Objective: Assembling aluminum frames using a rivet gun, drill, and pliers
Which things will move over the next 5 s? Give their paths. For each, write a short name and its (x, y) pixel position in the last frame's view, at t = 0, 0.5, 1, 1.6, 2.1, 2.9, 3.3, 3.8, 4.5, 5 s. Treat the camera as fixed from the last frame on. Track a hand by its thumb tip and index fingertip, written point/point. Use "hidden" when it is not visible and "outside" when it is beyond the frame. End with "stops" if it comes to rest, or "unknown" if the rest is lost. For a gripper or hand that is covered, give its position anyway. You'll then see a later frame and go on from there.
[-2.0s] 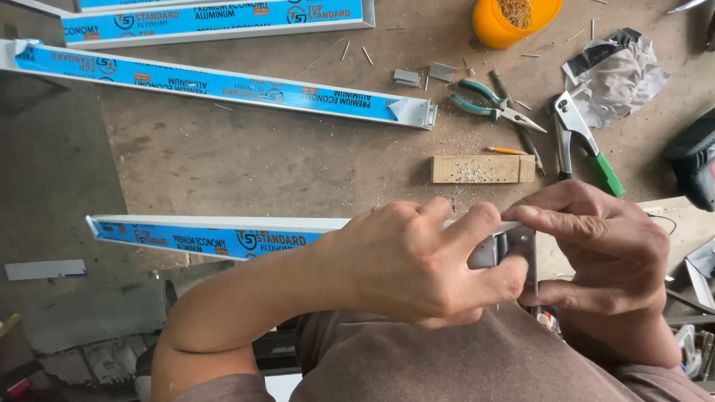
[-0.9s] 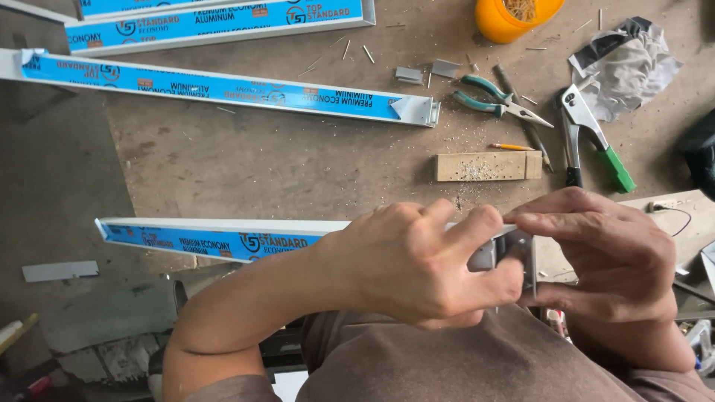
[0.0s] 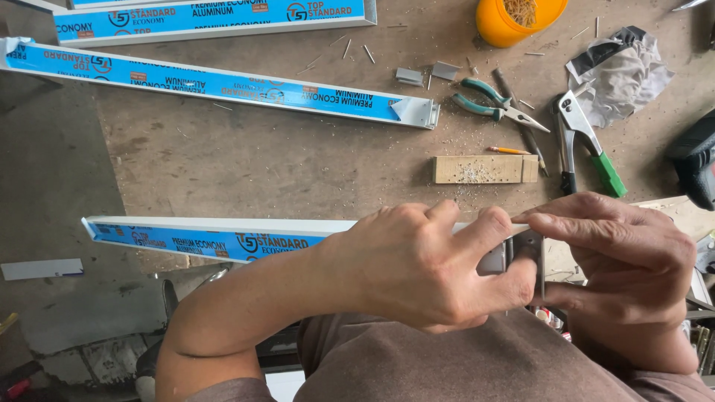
long aluminum tube with blue film: (304, 237) (304, 237) (304, 236) (304, 236) (305, 236) (310, 234) (310, 233) (311, 234) (312, 237) (376, 232)
left hand: (491, 268)/(516, 261) (496, 270)/(515, 261) (499, 266)/(513, 264) (495, 267)/(516, 263) (500, 266)/(509, 274) (510, 264)/(524, 261) (508, 263)/(525, 261) (507, 267)/(524, 266) (499, 292)/(510, 271) (510, 325)/(486, 291)
right hand: (538, 309)/(544, 222) (543, 307)/(542, 221) (541, 310)/(548, 234) (529, 304)/(554, 300) (542, 313)/(552, 229) (538, 309)/(548, 223) (537, 312)/(555, 231) (541, 310)/(551, 222) (532, 310)/(533, 217) (542, 331)/(518, 248)

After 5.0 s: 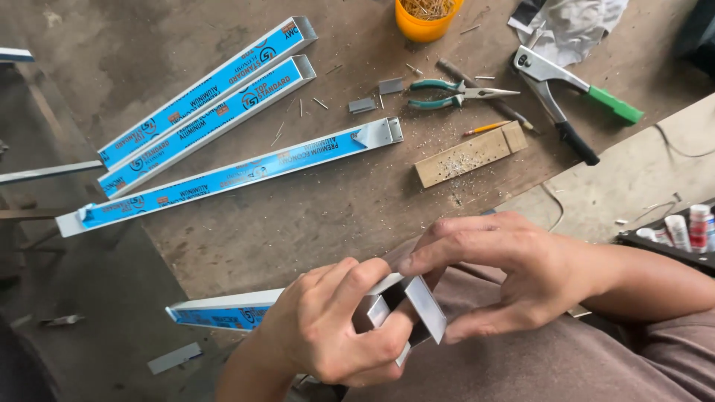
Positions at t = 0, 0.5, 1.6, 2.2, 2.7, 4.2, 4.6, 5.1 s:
long aluminum tube with blue film: (266, 306) (274, 302) (261, 305) (269, 301) (267, 304) (253, 300) (244, 308) (219, 314)
rivet gun with green and black handles: (570, 89) (570, 89) (570, 89) (570, 89) (570, 89) (570, 89) (555, 90) (566, 83)
left hand: (400, 350)/(398, 316) (416, 346)/(414, 308) (414, 322)/(410, 308) (416, 311)/(414, 302) (410, 308)/(413, 303) (416, 307)/(412, 288) (398, 311)/(395, 299) (385, 320)/(375, 292)
right hand: (454, 341)/(412, 270) (458, 335)/(420, 280) (473, 318)/(448, 251) (490, 308)/(476, 227) (485, 305)/(469, 232) (512, 89)/(524, 38) (541, 115)/(552, 57) (550, 105)/(551, 69)

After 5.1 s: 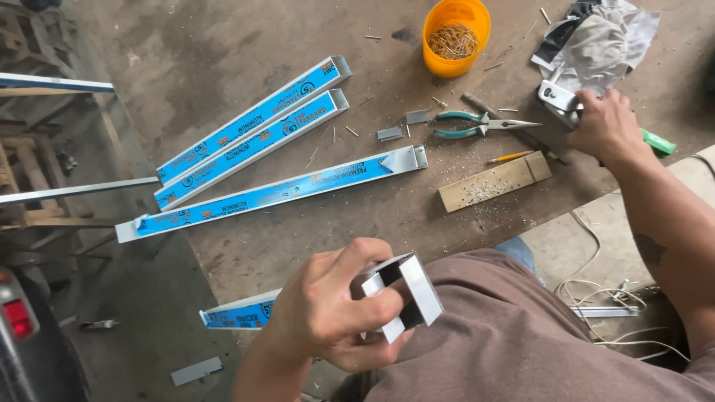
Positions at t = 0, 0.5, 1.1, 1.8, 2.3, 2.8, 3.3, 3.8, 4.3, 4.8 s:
long aluminum tube with blue film: (268, 308) (274, 374) outside outside outside outside (171, 399) (206, 385) (178, 375) (171, 381)
rivet gun with green and black handles: (592, 117) (546, 199) (377, 340) outside outside outside (318, 384) outside outside (309, 392)
left hand: (411, 326)/(402, 299) outside outside outside outside outside outside outside outside outside
right hand: (576, 137)/(577, 104) (563, 200)/(551, 172) outside outside outside outside outside outside outside outside

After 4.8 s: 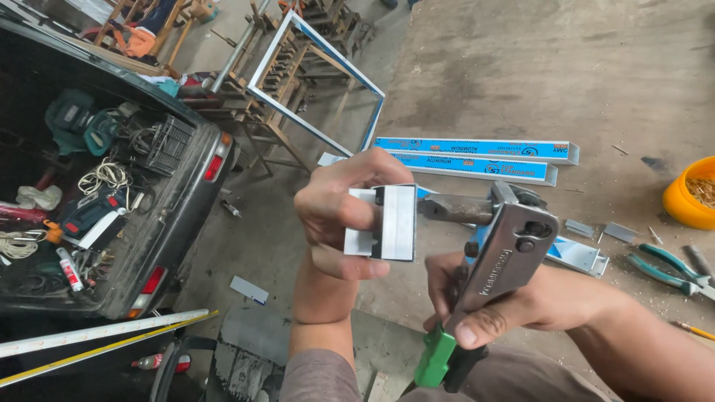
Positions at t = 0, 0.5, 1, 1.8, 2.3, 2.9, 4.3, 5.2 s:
long aluminum tube with blue film: (387, 222) (381, 218) (401, 218) (384, 175) (427, 265) (433, 268) stops
rivet gun with green and black handles: (489, 279) (475, 280) (492, 295) (514, 245) outside (593, 268) (580, 341) (557, 340)
left hand: (381, 269)/(381, 236) (380, 266)/(372, 232) (400, 264)/(397, 235) (406, 219)/(402, 187) (623, 328)/(660, 294) (626, 335)/(629, 297) (510, 387)/(540, 386) (484, 379)/(515, 388)
right hand: (461, 341)/(452, 323) (479, 306)/(431, 329) (485, 320)/(438, 329) (508, 231)/(483, 271) outside (661, 263)/(663, 248) outside/(706, 239) (641, 225)/(610, 225)

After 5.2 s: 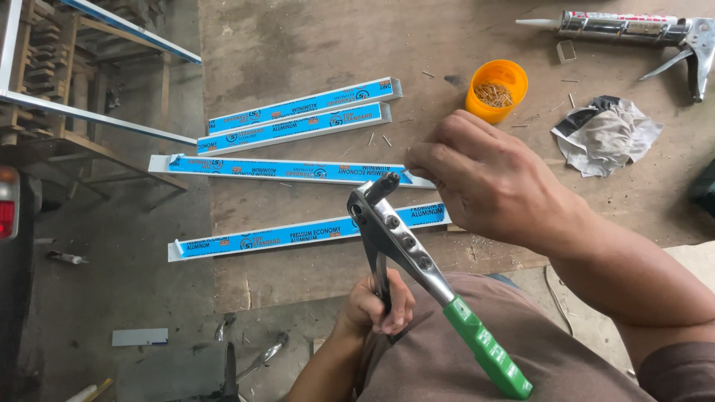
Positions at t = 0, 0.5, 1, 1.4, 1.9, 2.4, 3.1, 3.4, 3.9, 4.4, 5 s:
long aluminum tube with blue film: (313, 232) (313, 232) (313, 232) (320, 235) (345, 221) (288, 235) (301, 237) (312, 234) (342, 230) stops
rivet gun with green and black handles: (419, 266) (447, 262) (572, 193) (636, 213) (649, 185) (603, 226) (536, 161) (560, 169) (571, 226) stops
left hand: (377, 326)/(401, 321) (409, 321)/(432, 317) (583, 264)/(561, 243) (484, 221)/(492, 183) (516, 206)/(521, 175) (506, 264)/(499, 236) (462, 269)/(465, 251) (475, 258)/(489, 247) (508, 258)/(525, 255) (506, 270)/(498, 247) (509, 269)/(493, 192)
right hand: (434, 153)/(411, 162) (461, 229)/(438, 98) (547, 205)/(563, 174) (643, 242)/(611, 188) (655, 247)/(616, 171) (630, 288)/(553, 238) (553, 181)/(544, 155) (566, 189)/(560, 160) (567, 227)/(528, 237) (535, 232)/(531, 242) (515, 225)/(536, 254)

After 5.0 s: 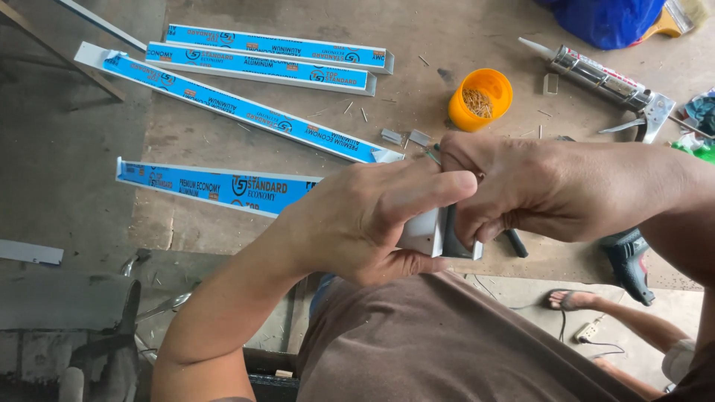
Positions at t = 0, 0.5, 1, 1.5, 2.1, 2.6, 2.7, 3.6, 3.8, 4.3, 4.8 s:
long aluminum tube with blue film: (290, 194) (287, 193) (286, 191) (294, 194) (305, 191) (324, 100) (43, 31) hidden hidden hidden hidden
rivet gun with green and black handles: (514, 240) (514, 240) (514, 240) (514, 240) (508, 189) (507, 177) (527, 174) (363, 276) (332, 270) (328, 262) (328, 293)
left hand: (449, 265)/(461, 182) (452, 269)/(462, 190) (455, 269)/(470, 185) (457, 260)/(477, 204) (506, 238)/(560, 203) (328, 201)/(260, 4) unknown
right hand: (470, 222)/(480, 255) (470, 231)/(475, 254) (491, 208)/(475, 252) (487, 237)/(460, 237) (548, 180)/(541, 151) (503, 196)/(517, 191) (512, 188)/(519, 184) (307, 364)/(232, 365) (301, 350)/(207, 306) (306, 340)/(215, 282) (328, 388)/(234, 358)

